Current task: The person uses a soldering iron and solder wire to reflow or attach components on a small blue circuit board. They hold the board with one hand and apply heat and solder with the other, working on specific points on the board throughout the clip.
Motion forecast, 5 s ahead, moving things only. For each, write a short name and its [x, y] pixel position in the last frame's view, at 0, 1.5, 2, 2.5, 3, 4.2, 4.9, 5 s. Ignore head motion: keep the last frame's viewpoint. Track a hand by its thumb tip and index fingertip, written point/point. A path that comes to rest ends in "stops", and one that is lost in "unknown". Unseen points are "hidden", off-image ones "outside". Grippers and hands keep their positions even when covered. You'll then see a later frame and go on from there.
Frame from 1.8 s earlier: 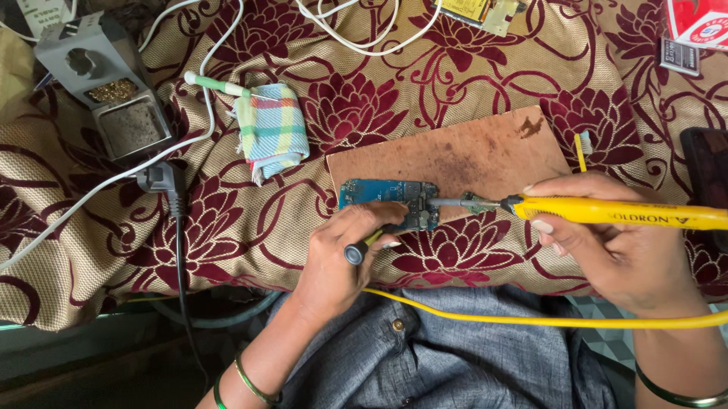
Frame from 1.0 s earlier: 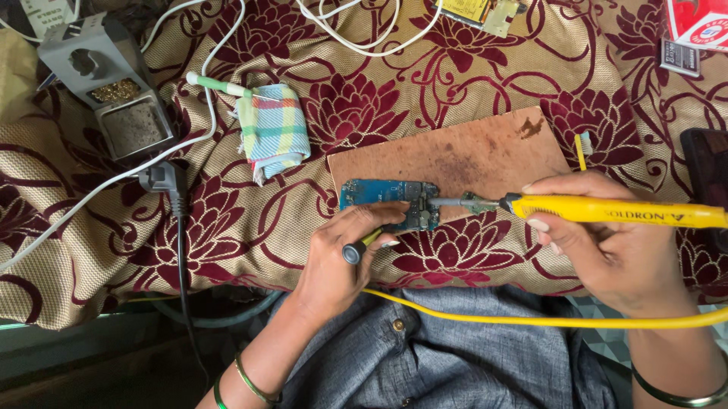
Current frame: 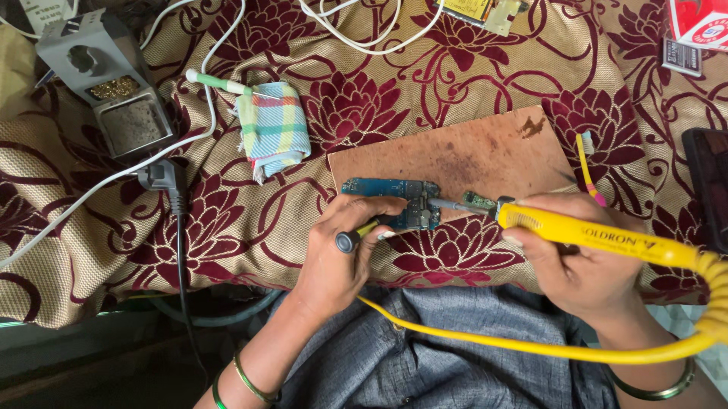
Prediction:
yellow soldering iron: [571, 231] [595, 226] [590, 234] [589, 248] [594, 253] [575, 246] [569, 250] [567, 254]
black and yellow screwdriver: [353, 236] [357, 242] [358, 242] [361, 245] [369, 248] stops
right hand: [514, 225]/[531, 205] [542, 223]/[542, 203] [535, 237]/[534, 212] [532, 245]/[529, 216] [541, 248]/[530, 220] [517, 232]/[522, 209] [508, 243]/[515, 215] [508, 245]/[514, 217]

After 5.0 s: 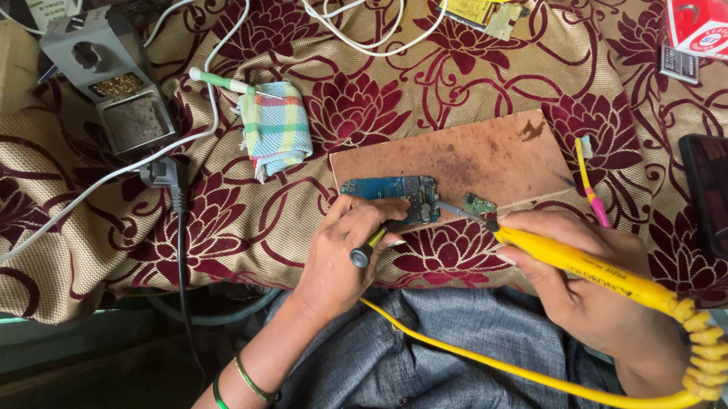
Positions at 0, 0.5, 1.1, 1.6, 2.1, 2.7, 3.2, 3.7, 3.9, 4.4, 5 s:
yellow soldering iron: [566, 258] [575, 240] [590, 225] [575, 240] [573, 242] [566, 246] [593, 227] [584, 225] [582, 230] [579, 242] [575, 245]
right hand: [508, 248]/[514, 220] [513, 234]/[523, 213] [535, 224]/[542, 200] [521, 235]/[527, 211] [510, 236]/[526, 210] [493, 240]/[526, 214] [530, 228]/[532, 206] [518, 225]/[531, 208] [518, 229]/[529, 210] [515, 241]/[522, 213] [511, 240]/[519, 216]

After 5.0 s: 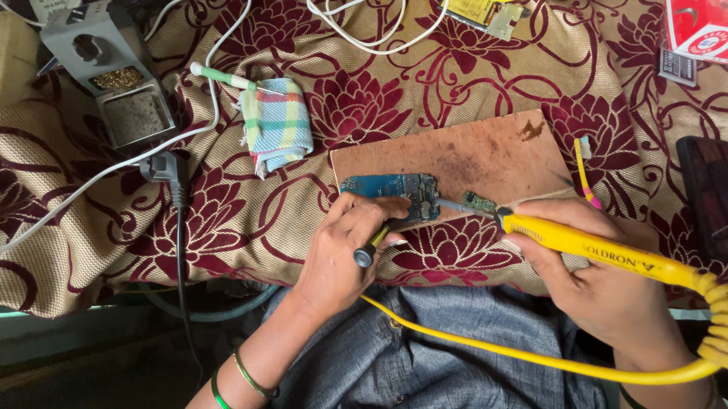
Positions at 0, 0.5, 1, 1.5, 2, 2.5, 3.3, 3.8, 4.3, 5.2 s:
yellow soldering iron: [577, 243] [575, 236] [605, 223] [598, 224] [589, 255] [602, 214] [610, 223] [610, 223] [601, 233] [594, 229]
right hand: [512, 238]/[521, 214] [510, 232]/[526, 213] [552, 226]/[554, 203] [544, 231]/[547, 205] [530, 253]/[530, 225] [542, 222]/[545, 209] [560, 235]/[549, 206] [559, 239]/[549, 208] [541, 241]/[542, 212] [531, 237]/[538, 210]

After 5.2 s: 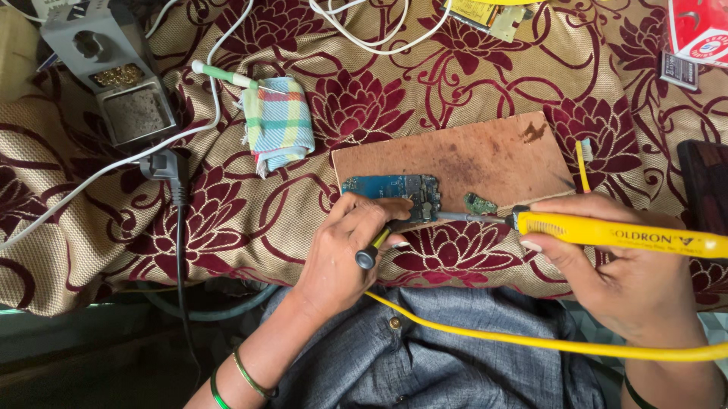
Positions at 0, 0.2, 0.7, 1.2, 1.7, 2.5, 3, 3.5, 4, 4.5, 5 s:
yellow soldering iron: [596, 232] [590, 239] [602, 232] [580, 219] [576, 219] [693, 134] [677, 131] [686, 131] [676, 130] [701, 127] [689, 128]
right hand: [533, 239]/[540, 212] [527, 243]/[534, 219] [549, 229]/[554, 201] [527, 218]/[529, 192] [523, 217]/[526, 193] [678, 120]/[663, 132] [657, 112]/[641, 134] [669, 119]/[647, 137] [658, 114]/[638, 138] [696, 123]/[661, 144] [677, 118]/[653, 139]

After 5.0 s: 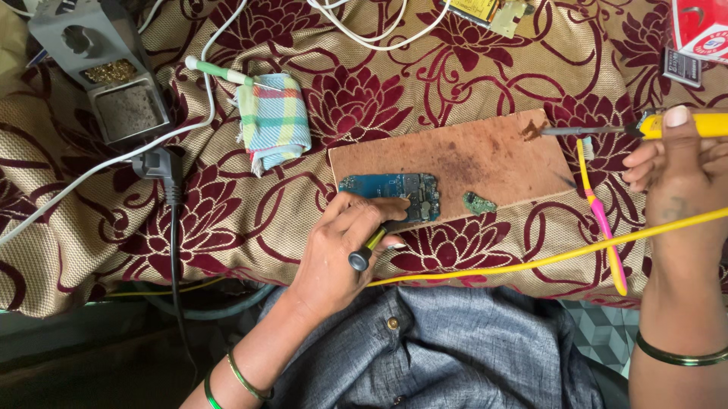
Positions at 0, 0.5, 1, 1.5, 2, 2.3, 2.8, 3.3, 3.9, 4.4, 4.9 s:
yellow soldering iron: [689, 125] [692, 125] [682, 133] [608, 172] [585, 207] [572, 221] [581, 233] [586, 222] [545, 245] [565, 237] [590, 222]
right hand: [677, 114]/[652, 136] [683, 114]/[651, 139] [691, 120]/[652, 147] [571, 167]/[556, 171] [532, 204]/[534, 183] [521, 216]/[523, 191] [528, 218]/[528, 194] [532, 220]/[531, 193] [492, 229]/[510, 203] [512, 226]/[513, 201] [534, 219]/[537, 192]

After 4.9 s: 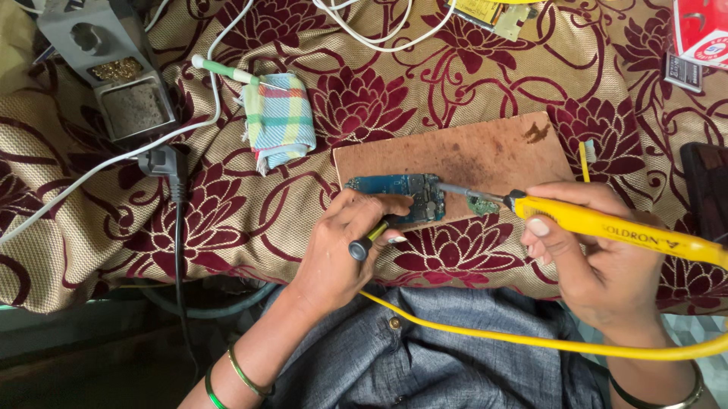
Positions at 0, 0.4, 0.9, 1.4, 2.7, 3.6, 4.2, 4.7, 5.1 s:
yellow soldering iron: [590, 223] [582, 222] [569, 238] [567, 231] [596, 206] [575, 234] [593, 217] [592, 230] [591, 214]
right hand: [535, 220]/[538, 193] [530, 220]/[531, 194] [517, 228]/[514, 204] [515, 224]/[522, 201] [543, 202]/[548, 188] [520, 228]/[531, 203] [541, 221]/[532, 198] [538, 230]/[530, 207] [539, 220]/[534, 193]

